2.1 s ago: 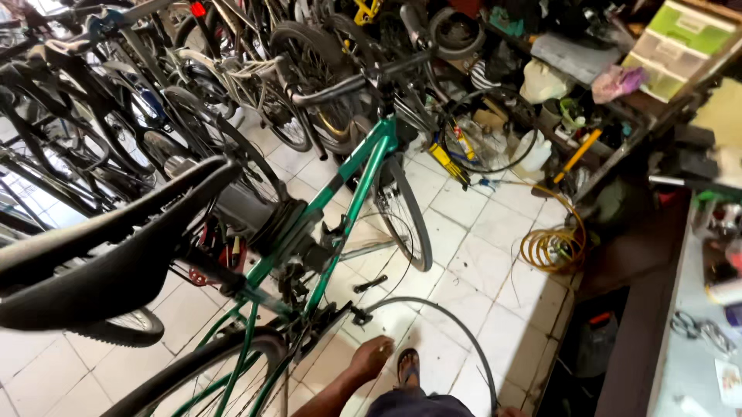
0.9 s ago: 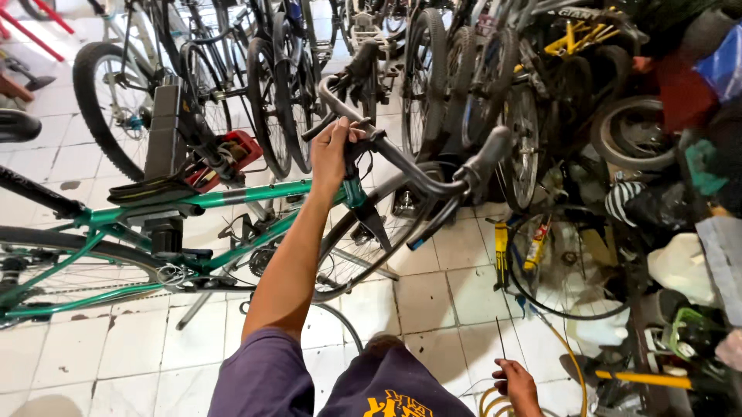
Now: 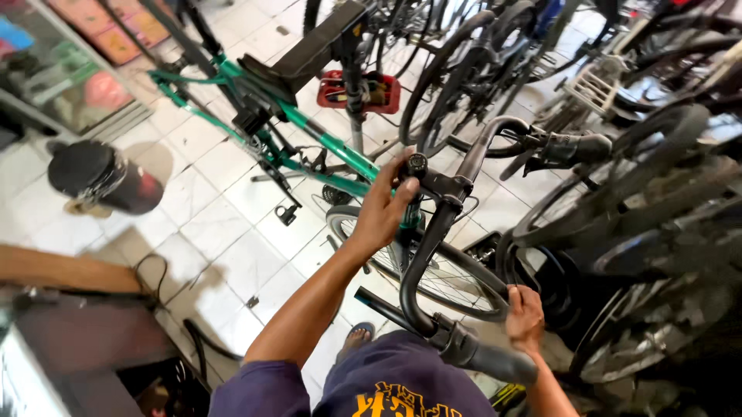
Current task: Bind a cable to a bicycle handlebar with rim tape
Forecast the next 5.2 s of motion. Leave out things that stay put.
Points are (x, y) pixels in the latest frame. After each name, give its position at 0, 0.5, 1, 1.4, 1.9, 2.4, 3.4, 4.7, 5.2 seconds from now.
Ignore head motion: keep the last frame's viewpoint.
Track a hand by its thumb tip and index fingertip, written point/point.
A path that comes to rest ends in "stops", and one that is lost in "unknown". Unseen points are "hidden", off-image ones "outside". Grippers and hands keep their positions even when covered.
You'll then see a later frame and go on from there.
black drop handlebar of green bicycle: (456, 191) (425, 183) (411, 185) (399, 197) (419, 202) (412, 216) (403, 232) (406, 239) (444, 197)
short thin black tube: hidden hidden hidden (485, 307) (478, 271) (454, 204) (437, 142) (401, 121) hidden
left hand: (414, 180)/(410, 151) (421, 324)/(390, 283) (375, 324)/(359, 289) (371, 324)/(348, 292) (366, 327)/(346, 300) (366, 335)/(345, 313) (358, 344)/(343, 326) (383, 337)/(366, 349) (467, 176)/(424, 178)
right hand: (517, 290)/(508, 288) (499, 292)/(496, 297) (491, 310)/(488, 315) (491, 309)/(487, 315) (488, 279)/(479, 283) (468, 209)/(460, 214) (441, 149)/(442, 153) (400, 117)/(407, 122) (353, 108)/(356, 105)

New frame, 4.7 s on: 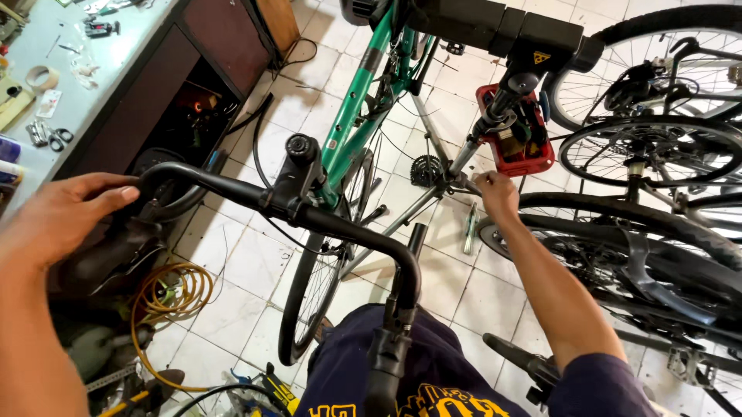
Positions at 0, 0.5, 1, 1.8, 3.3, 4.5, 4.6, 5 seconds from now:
black drop handlebar of green bicycle: (284, 207) (293, 197) (285, 171) (237, 127) (261, 144) (243, 116) stops
short thin black tube: (474, 177) hidden hidden (415, 184) (370, 126) (341, 155) (339, 158) (334, 161)
left hand: (131, 192)/(133, 187) (306, 224)/(276, 170) (310, 189)/(277, 139) (259, 134)/(250, 95) (282, 207)/(267, 192) (309, 177)/(289, 162) (295, 173)/(289, 165) (320, 178)/(302, 164)
right hand: (477, 174)/(478, 186) (483, 125)/(495, 129) (504, 137)/(518, 133) (409, 186)/(408, 188) (372, 140)/(370, 135) (345, 163)/(341, 167) stops

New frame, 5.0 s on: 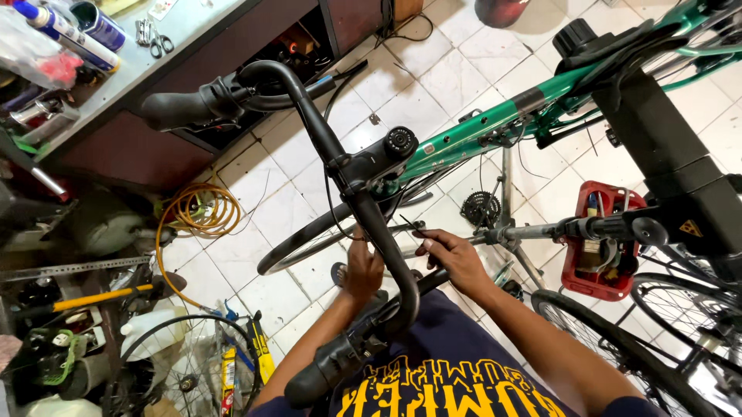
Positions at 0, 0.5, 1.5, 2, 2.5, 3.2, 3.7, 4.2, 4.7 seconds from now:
long black cable housing: (415, 199) (428, 185) (426, 174) (431, 177) (441, 174) (448, 189) (447, 206) (436, 202) (430, 200)
short thin black tube: (414, 227) (466, 188) (455, 168) (450, 165) hidden hidden hidden hidden hidden
left hand: (391, 234)/(381, 212) (434, 185)/(438, 169) (434, 187)/(429, 170) (433, 180)/(438, 175) (432, 185)/(435, 186) (437, 191)/(430, 194) (453, 207)/(454, 213) (432, 198)/(438, 209) (436, 206)/(440, 191)
right hand: (425, 242)/(417, 236) (479, 198)/(474, 190) (462, 176)/(462, 170) (450, 170)/(449, 165) (458, 190)/(455, 184) (450, 188)/(451, 189) (454, 185)/(453, 185) (443, 191)/(443, 192) (443, 188)/(444, 190)

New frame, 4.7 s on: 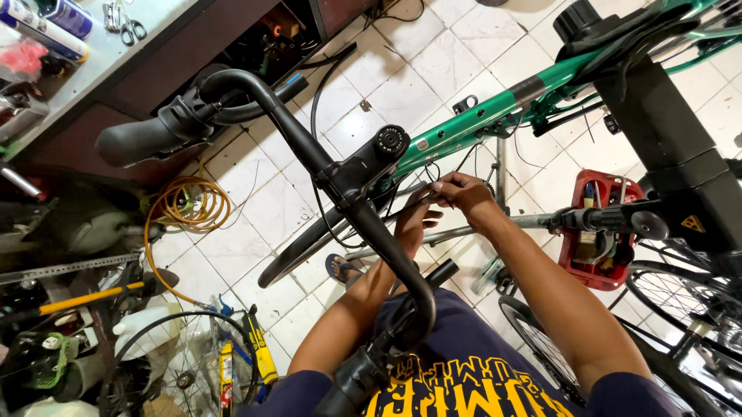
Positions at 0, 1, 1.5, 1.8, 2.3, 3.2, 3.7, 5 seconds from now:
long black cable housing: (422, 197) (433, 183) (433, 182) (432, 181) (433, 182) (435, 187) (436, 193) (413, 197)
left hand: (428, 203)/(432, 186) (434, 186)/(433, 187) (428, 184)/(428, 185) (429, 184)/(429, 186) (428, 184)/(429, 186) (430, 186)/(430, 188) (440, 182)/(441, 191) (387, 250)/(378, 239)
right hand: (435, 184)/(436, 187) (446, 186)/(444, 184) (447, 186)/(447, 184) (446, 186)/(446, 184) (445, 187)/(446, 182) (444, 191)/(449, 192) (442, 197)/(447, 197) (433, 186)/(432, 182)

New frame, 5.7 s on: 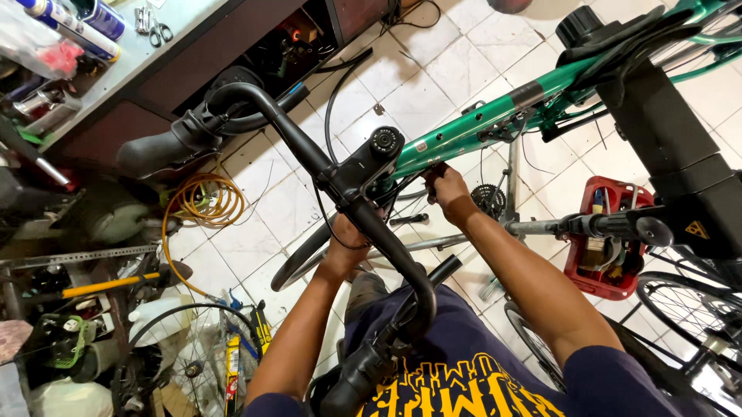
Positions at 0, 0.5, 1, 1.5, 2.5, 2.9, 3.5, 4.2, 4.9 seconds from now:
black drop handlebar of green bicycle: (341, 185) (341, 185) (341, 185) (341, 185) (341, 185) (341, 185) (341, 193) (385, 197) (363, 184)
long black cable housing: (400, 191) (395, 194) (364, 223) (277, 266) (150, 218) (187, 211) (215, 236) (203, 213) (201, 160)
left hand: (380, 213)/(374, 211) (371, 207)/(374, 204) (333, 259)/(332, 257) (225, 300)/(233, 297) (126, 214)/(126, 207) (139, 203)/(146, 196) (120, 116)/(163, 97) (260, 162)/(276, 144) (254, 156)/(262, 135)
right hand: (425, 173)/(424, 176) (424, 172)/(422, 174) (438, 209)/(444, 207) (362, 272)/(364, 270) (265, 250)/(267, 252) (225, 223)/(233, 214) (219, 231)/(218, 228) (235, 225)/(244, 218) (234, 163)/(241, 158)

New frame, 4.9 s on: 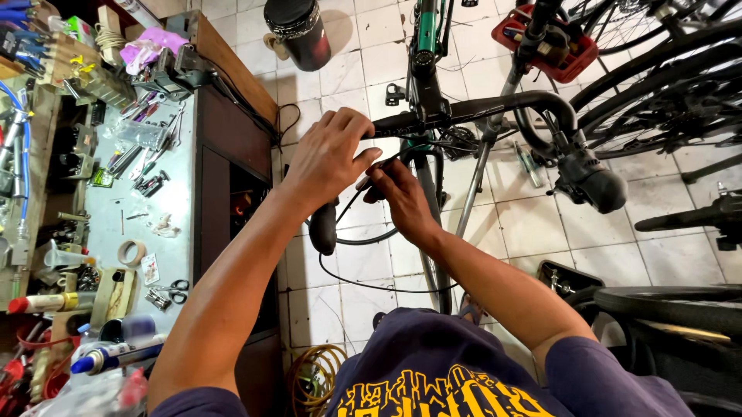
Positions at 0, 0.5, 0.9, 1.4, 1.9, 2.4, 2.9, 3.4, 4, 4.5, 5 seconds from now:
long black cable housing: (350, 203) (398, 227) (410, 229) (446, 253) (458, 253) (494, 245) (456, 222) (434, 200) (441, 187) (498, 272) (531, 219)
left hand: (377, 154)/(369, 134) (371, 154)/(367, 147) (373, 147)/(369, 144) (364, 138)/(359, 138) (363, 137)/(359, 136) (404, 202)/(406, 174) (410, 264)/(419, 242) (366, 243)/(387, 223) (375, 257)/(374, 246) (399, 273)/(397, 272) (487, 263)/(481, 276)
right hand: (373, 169)/(367, 174) (401, 217)/(391, 222) (406, 230)/(397, 236) (459, 237)/(455, 236) (468, 217)/(450, 221) (517, 190)/(500, 191) (483, 187)/(471, 196) (469, 207)/(471, 199) (492, 168)/(492, 159) (542, 251)/(512, 219) (416, 232)/(413, 197)

